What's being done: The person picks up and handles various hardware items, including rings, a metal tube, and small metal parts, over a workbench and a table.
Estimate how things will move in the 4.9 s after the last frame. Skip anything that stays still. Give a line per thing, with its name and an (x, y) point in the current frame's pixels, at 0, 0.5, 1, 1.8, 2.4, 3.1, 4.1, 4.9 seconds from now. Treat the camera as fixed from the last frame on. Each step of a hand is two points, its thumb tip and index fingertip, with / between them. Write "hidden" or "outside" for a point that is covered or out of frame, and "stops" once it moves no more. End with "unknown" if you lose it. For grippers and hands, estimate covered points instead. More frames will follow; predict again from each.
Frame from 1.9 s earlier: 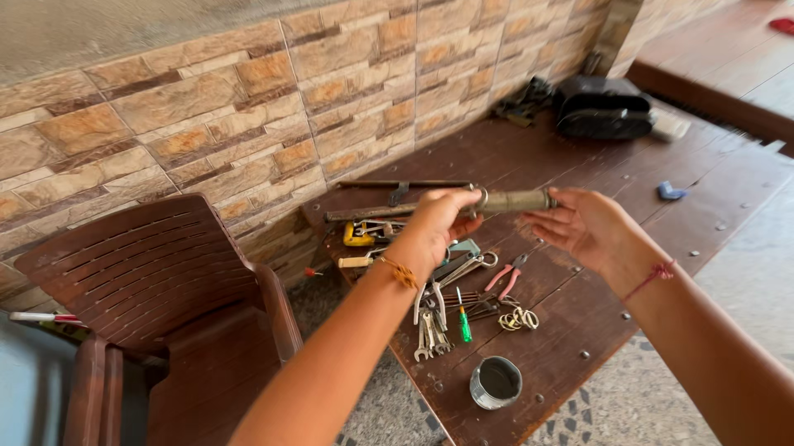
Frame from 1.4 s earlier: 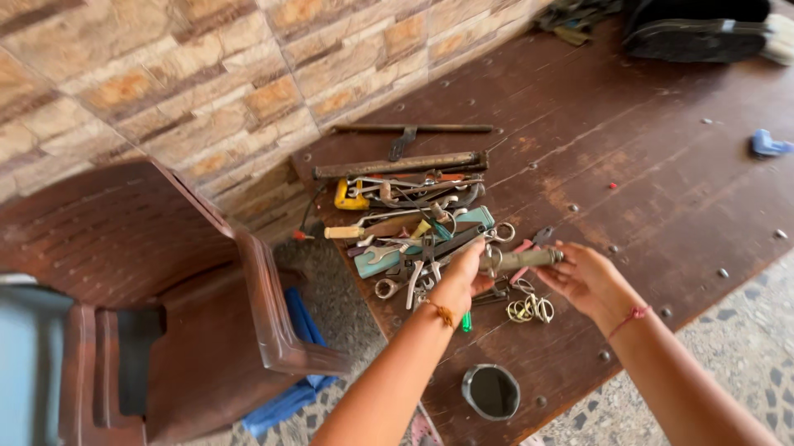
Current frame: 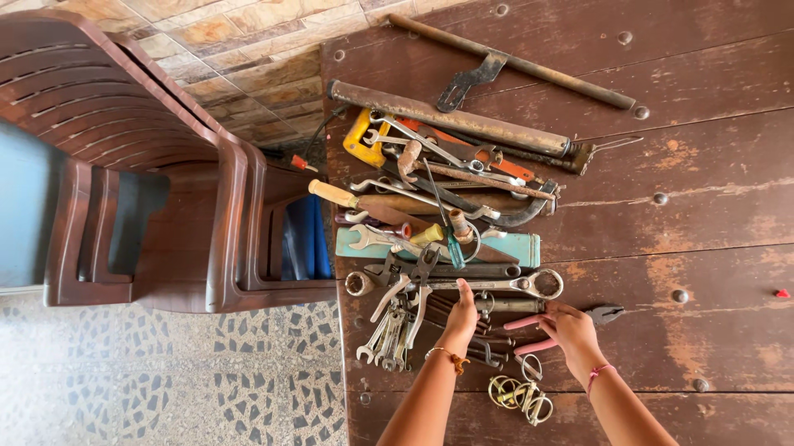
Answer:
left hand: (460, 280)/(469, 300) (441, 279)/(479, 274) (182, 357)/(263, 290) outside outside outside outside outside
right hand: (556, 315)/(546, 306) (550, 265)/(520, 263) (388, 288)/(352, 259) unknown

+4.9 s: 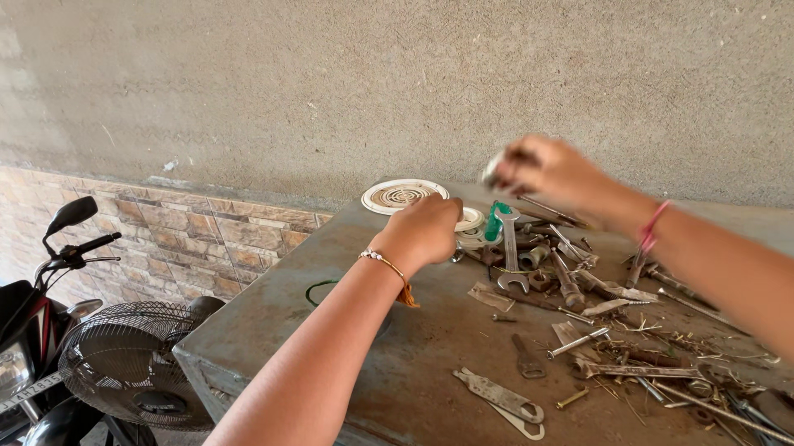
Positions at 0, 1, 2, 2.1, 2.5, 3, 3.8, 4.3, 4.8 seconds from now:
green plastic nozzle: (495, 221) (495, 221) (495, 221) (495, 221) (497, 211) (521, 218) (593, 186) outside hidden
steel socket: (496, 171) (423, 155) (420, 177) (417, 178) (404, 172) (399, 168) (510, 180) (643, 194) hidden
larger steel socket: hidden hidden (457, 190) (457, 198) (448, 192) (443, 186) (487, 204) (706, 202) hidden
left hand: (442, 233)/(453, 219) (437, 151)/(446, 164) (439, 170)/(425, 185) (432, 165)/(426, 185) (411, 152)/(418, 177) (403, 146)/(411, 172) (443, 156)/(461, 182) (600, 135)/(660, 181) unknown
right hand: (497, 172)/(495, 173) (506, 155)/(518, 163) (495, 209)/(485, 188) (498, 224)/(481, 203) (507, 242)/(498, 233) (505, 225)/(527, 217) (607, 195)/(586, 173) outside unknown

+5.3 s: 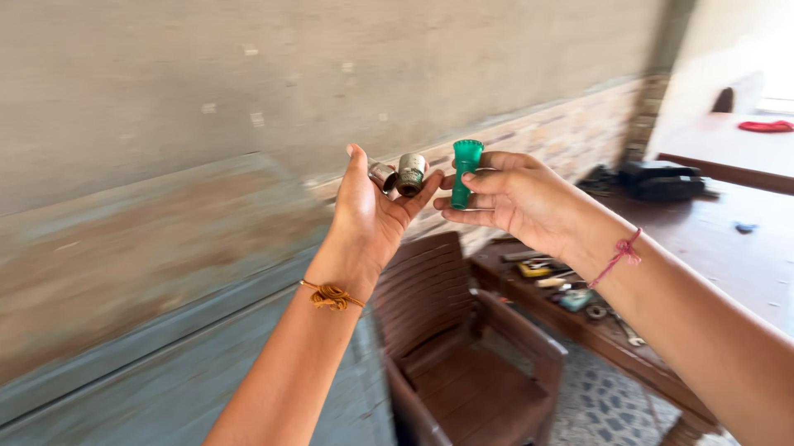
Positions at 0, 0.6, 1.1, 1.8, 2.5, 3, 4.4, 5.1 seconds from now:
green plastic nozzle: (465, 171) (661, 119) (768, 122) (702, 174) (648, 237) (632, 280) (610, 260) (567, 253)
steel socket: (382, 176) (593, 127) (707, 132) (670, 175) (642, 241) hidden hidden hidden
larger steel socket: (411, 173) (612, 126) (726, 131) (685, 179) (649, 238) (641, 270) hidden (641, 265)
left hand: (345, 147)/(395, 166) (572, 108)/(607, 118) (688, 115)/(714, 130) (655, 173)/(671, 179) (631, 242)/(634, 245) (639, 278)/(639, 284) (615, 266)/(612, 269) (562, 262)/(552, 255)
right hand: (467, 175)/(453, 171) (661, 120)/(651, 121) (771, 120)/(757, 123) (704, 171)/(693, 178) (649, 236)/(645, 239) (635, 279)/(634, 277) (615, 258)/(614, 259) (572, 254)/(565, 247)

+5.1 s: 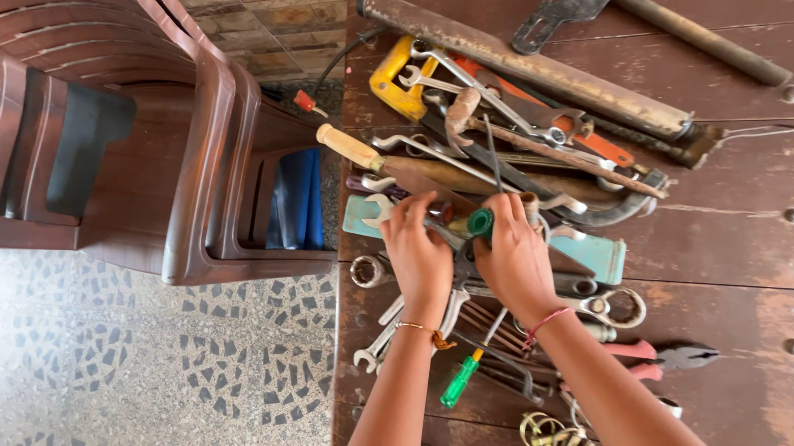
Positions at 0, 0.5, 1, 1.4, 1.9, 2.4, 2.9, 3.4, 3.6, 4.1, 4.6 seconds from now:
green plastic nozzle: (480, 224) (468, 223) (637, 229) (717, 312) (709, 309) (682, 273) (710, 310) (710, 310) (710, 310) hidden hidden
yellow plastic nozzle: (458, 227) (507, 213) (573, 193) (677, 266) (674, 290) (674, 290) (674, 290) (674, 290) (674, 290) hidden hidden
dark red plastic nozzle: (437, 209) (445, 205) (533, 186) (663, 256) (681, 258) (670, 269) hidden hidden hidden hidden hidden
left hand: (432, 231)/(429, 196) (444, 224)/(444, 195) (552, 205)/(517, 180) (664, 265)/(644, 255) (668, 263)/(641, 245) (660, 280)/(632, 255) (715, 288)/(706, 249) unknown
right hand: (480, 240)/(490, 209) (496, 239)/(485, 206) (593, 227)/(620, 203) (671, 300)/(690, 304) (679, 300)/(694, 310) (693, 288)/(718, 282) outside unknown

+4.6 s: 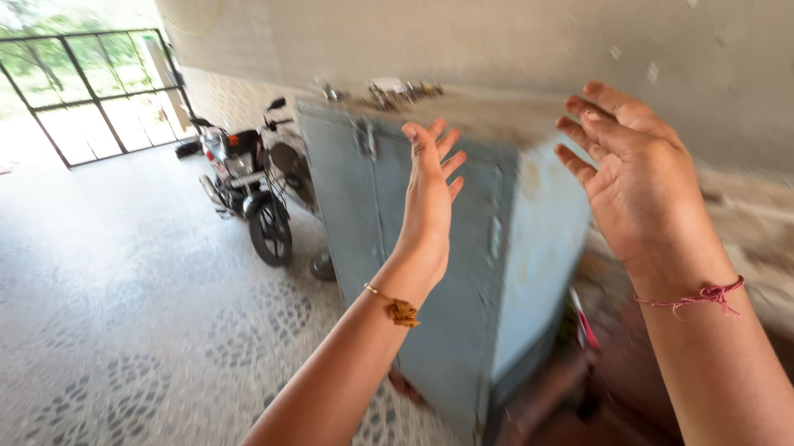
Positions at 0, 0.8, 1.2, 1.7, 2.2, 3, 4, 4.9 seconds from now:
steel padlock with green string: (333, 94) (333, 94) (333, 94) (333, 94) (331, 42) (343, 48) (410, 67) (745, 261)
short dark cylinder: hidden hidden (384, 83) (384, 83) (384, 83) (384, 69) (404, 48) (767, 235)
left hand: (408, 128)/(435, 122) (318, 34)/(343, 42) (358, 59)/(349, 57) (357, 91)/(359, 78) (366, 57)/(369, 59) (374, 53)/(376, 54) (401, 62)/(432, 57) (669, 194)/(736, 209)
right hand: (594, 119)/(585, 89) (392, 38)/(399, 35) (387, 39)/(397, 37) (365, 57)/(376, 52) (384, 69)/(396, 65) (386, 74)/(390, 68) (406, 60)/(417, 46) (726, 246)/(791, 241)

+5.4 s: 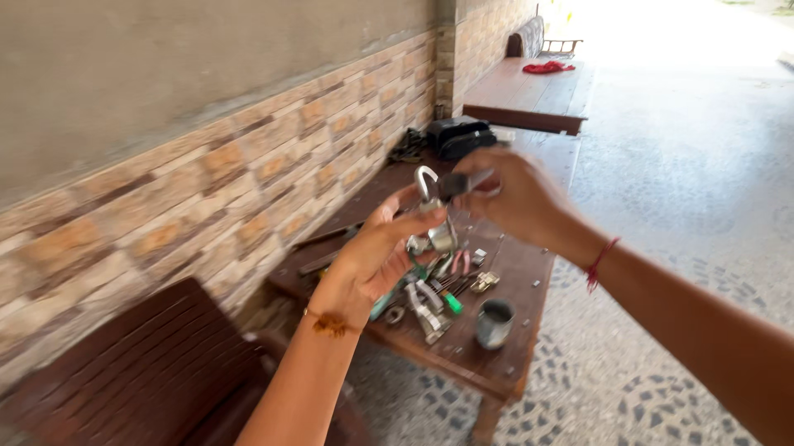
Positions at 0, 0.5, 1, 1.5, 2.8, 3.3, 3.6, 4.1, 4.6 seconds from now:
steel padlock with green string: (435, 221) (524, 154) (499, 132) (457, 178) (444, 233) (451, 211) (451, 211) (451, 211) hidden
short dark cylinder: (453, 185) (527, 141) (496, 121) (458, 165) (450, 239) hidden hidden hidden hidden
left hand: (438, 216)/(421, 190) (528, 147)/(508, 139) (505, 125)/(483, 131) (466, 175)/(442, 181) (453, 239)/(434, 239) (430, 204)/(421, 216) (417, 166)/(401, 177) (469, 135)/(428, 143) (682, 140)/(548, 141)
right hand: (455, 207)/(454, 185) (531, 149)/(524, 140) (500, 126)/(493, 122) (462, 167)/(455, 165) (453, 237)/(447, 235) (432, 213)/(430, 216) (429, 150)/(415, 163) (471, 95)/(429, 119) (556, 34)/(466, 82)

